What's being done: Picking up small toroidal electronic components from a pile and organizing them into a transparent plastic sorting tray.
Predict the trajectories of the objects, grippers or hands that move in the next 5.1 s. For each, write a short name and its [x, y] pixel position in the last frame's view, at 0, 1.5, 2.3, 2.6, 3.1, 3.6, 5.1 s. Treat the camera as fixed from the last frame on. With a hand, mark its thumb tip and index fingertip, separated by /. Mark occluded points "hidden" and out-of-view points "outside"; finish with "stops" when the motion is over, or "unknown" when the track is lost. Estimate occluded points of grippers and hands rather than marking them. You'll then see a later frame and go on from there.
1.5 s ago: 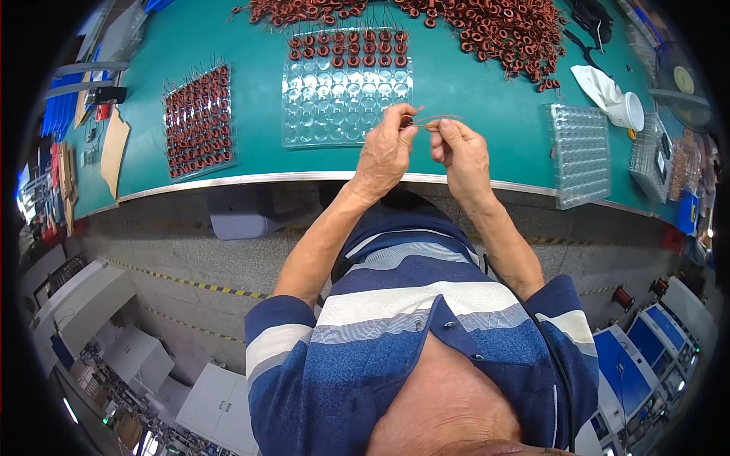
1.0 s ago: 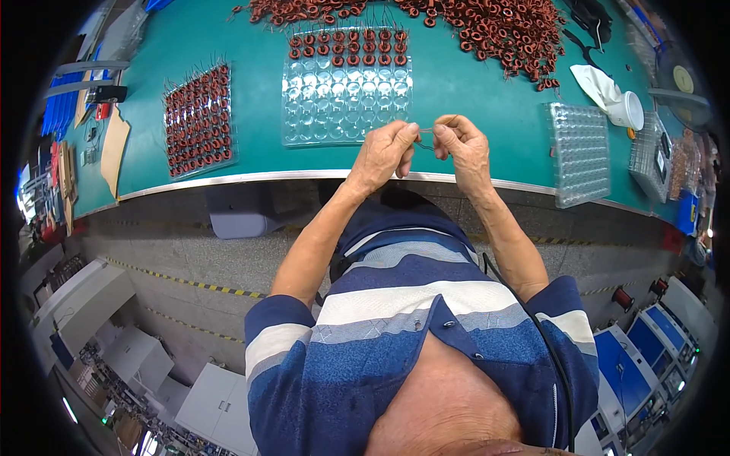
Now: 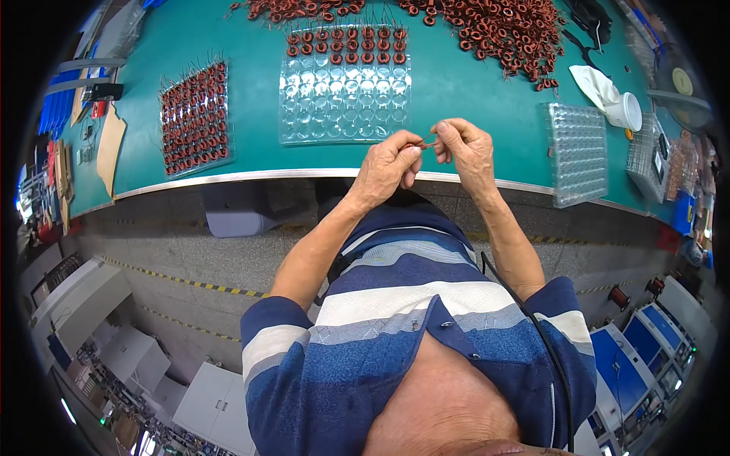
copper-wound toroidal coil: [415, 146] [413, 136] [409, 118] [416, 127] [416, 125] [404, 131] [407, 123]
left hand: [416, 148]/[423, 148] [417, 147]/[417, 131] [418, 127]/[408, 110] [425, 139]/[416, 115] [423, 134]/[419, 120] [414, 135]/[406, 122] [406, 124]/[414, 128]
right hand: [441, 125]/[430, 132] [432, 128]/[428, 136] [452, 116]/[438, 124] [440, 118]/[431, 125] [438, 116]/[435, 128] [418, 125]/[419, 118] [421, 110]/[415, 109]

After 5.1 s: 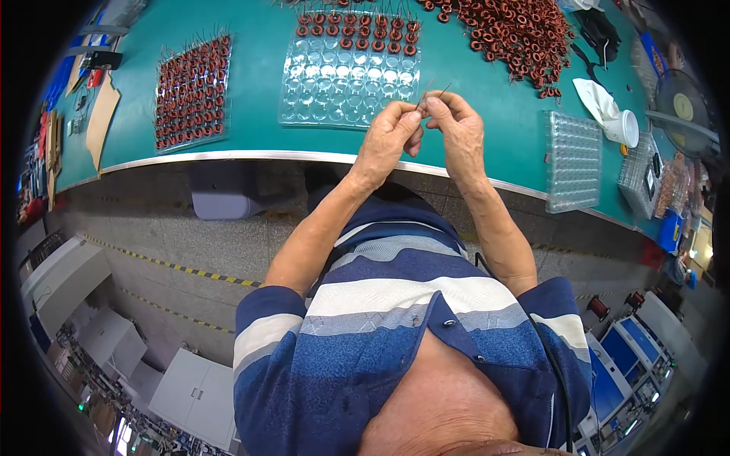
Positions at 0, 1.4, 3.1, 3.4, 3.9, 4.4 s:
copper-wound toroidal coil: [417, 112] [338, 41] [330, 42] stops
copper-wound toroidal coil: hidden hidden hidden [522, 81] [438, 86] hidden
left hand: [417, 113]/[423, 117] [283, 152]/[285, 141] [315, 133]/[319, 127] [313, 140]/[316, 134] [430, 84]/[435, 74] [427, 104]/[434, 119]
right hand: [433, 101]/[425, 99] [345, 30]/[345, 28] [504, 75]/[509, 75] [519, 83]/[518, 79] [466, 98]/[462, 95] [437, 129]/[438, 114]

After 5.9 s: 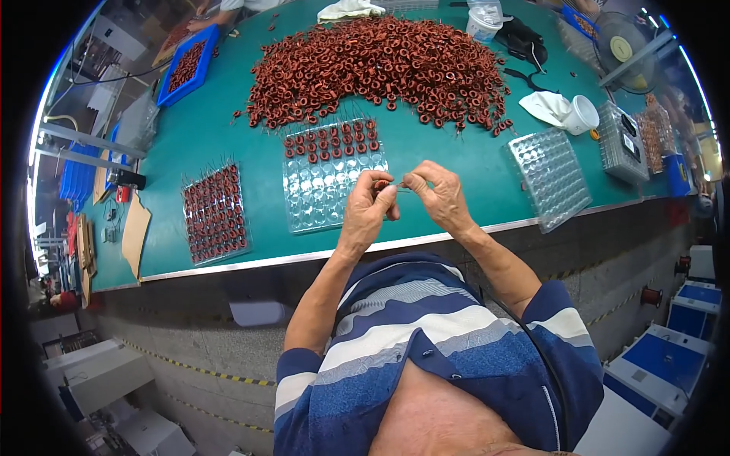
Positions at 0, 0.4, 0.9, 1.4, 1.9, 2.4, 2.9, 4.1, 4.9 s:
copper-wound toroidal coil: [381, 186] [378, 177] [345, 187] [369, 175] [358, 186] [360, 195] [364, 193] [374, 189] [377, 203]
left hand: [391, 186]/[391, 181] [373, 175]/[380, 171] [353, 187]/[355, 179] [377, 179]/[375, 166] [369, 191]/[370, 181] [367, 197]/[371, 187] [371, 190]/[372, 185] [380, 195]/[376, 184] [371, 206]/[381, 206]
right hand: [407, 176]/[407, 181] [393, 176]/[382, 177] [407, 157]/[403, 159] [390, 174]/[387, 175] [386, 171]/[384, 169] [382, 185]/[375, 185] [384, 181]/[382, 181] [390, 178]/[393, 188] [385, 182]/[381, 192]

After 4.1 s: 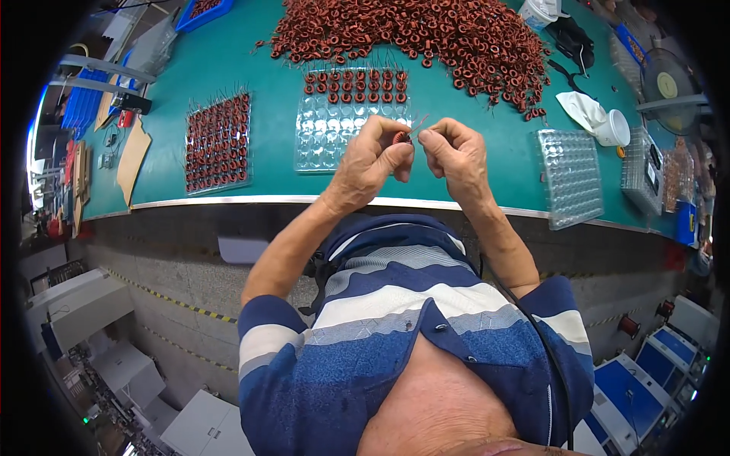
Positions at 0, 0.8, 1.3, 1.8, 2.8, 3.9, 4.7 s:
copper-wound toroidal coil: [401, 139] [401, 155] [391, 157] [393, 152] [368, 148] [321, 98] [321, 98]
left hand: [408, 146]/[405, 134] [394, 156]/[403, 159] [397, 158]/[393, 148] [396, 156]/[398, 152] [363, 167]/[360, 154] [331, 204]/[336, 200] [422, 103]/[420, 86]
right hand: [422, 131]/[422, 143] [414, 134]/[406, 145] [404, 141]/[410, 145] [410, 141]/[407, 147] [377, 136]/[376, 134] [481, 38]/[487, 29] [427, 92]/[420, 100]

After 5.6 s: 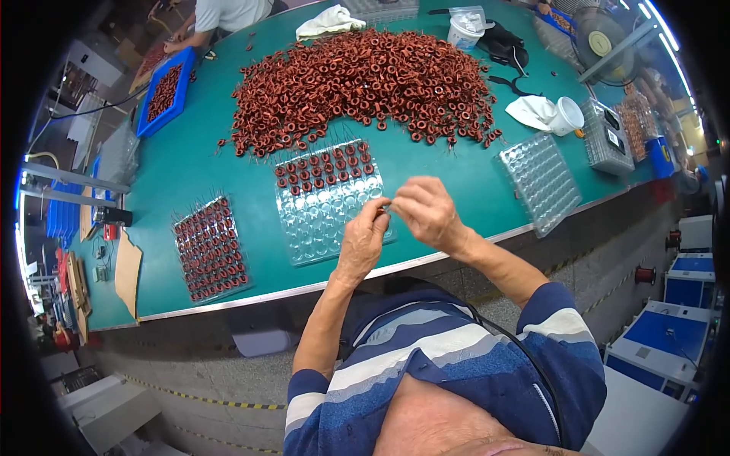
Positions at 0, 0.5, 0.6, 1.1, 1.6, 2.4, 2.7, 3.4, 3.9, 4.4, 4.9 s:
copper-wound toroidal coil: [383, 209] [374, 212] [377, 212] [372, 208] [375, 210] [372, 222] [368, 220] [374, 229] [376, 226] [375, 222] [375, 219]
left hand: [387, 214]/[385, 203] [378, 217]/[377, 205] [380, 217]/[383, 216] [376, 209]/[377, 203] [382, 217]/[377, 200] [375, 225]/[379, 219] [373, 221]/[374, 218] [379, 241]/[378, 226] [384, 240]/[381, 223] [378, 254]/[372, 244] [389, 229]/[375, 215]
right hand: [397, 208]/[398, 203] [389, 197]/[390, 196] [390, 202]/[390, 201] [382, 203]/[374, 211] [383, 201]/[375, 210] [387, 212]/[383, 218] [387, 217]/[385, 213] [389, 219]/[392, 234] [388, 215]/[383, 222] [384, 233]/[389, 242] [387, 210]/[390, 217]

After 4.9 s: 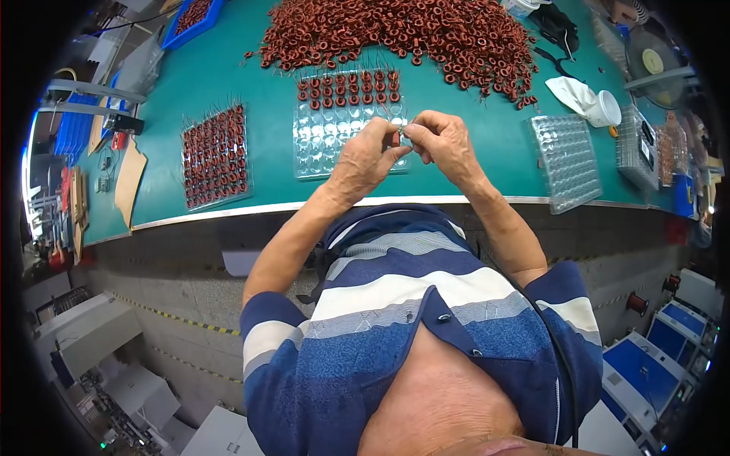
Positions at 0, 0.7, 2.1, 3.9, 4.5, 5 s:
copper-wound toroidal coil: [392, 139] [373, 149] [348, 142] [308, 116] hidden hidden
white cloth: hidden hidden hidden outside outside [347, 3]
left hand: [405, 151]/[393, 133] [380, 149]/[381, 142] [330, 138]/[338, 138] [258, 156]/[256, 156] outside outside
right hand: [408, 128]/[409, 137] [402, 120]/[391, 130] [348, 132]/[350, 123] outside outside outside

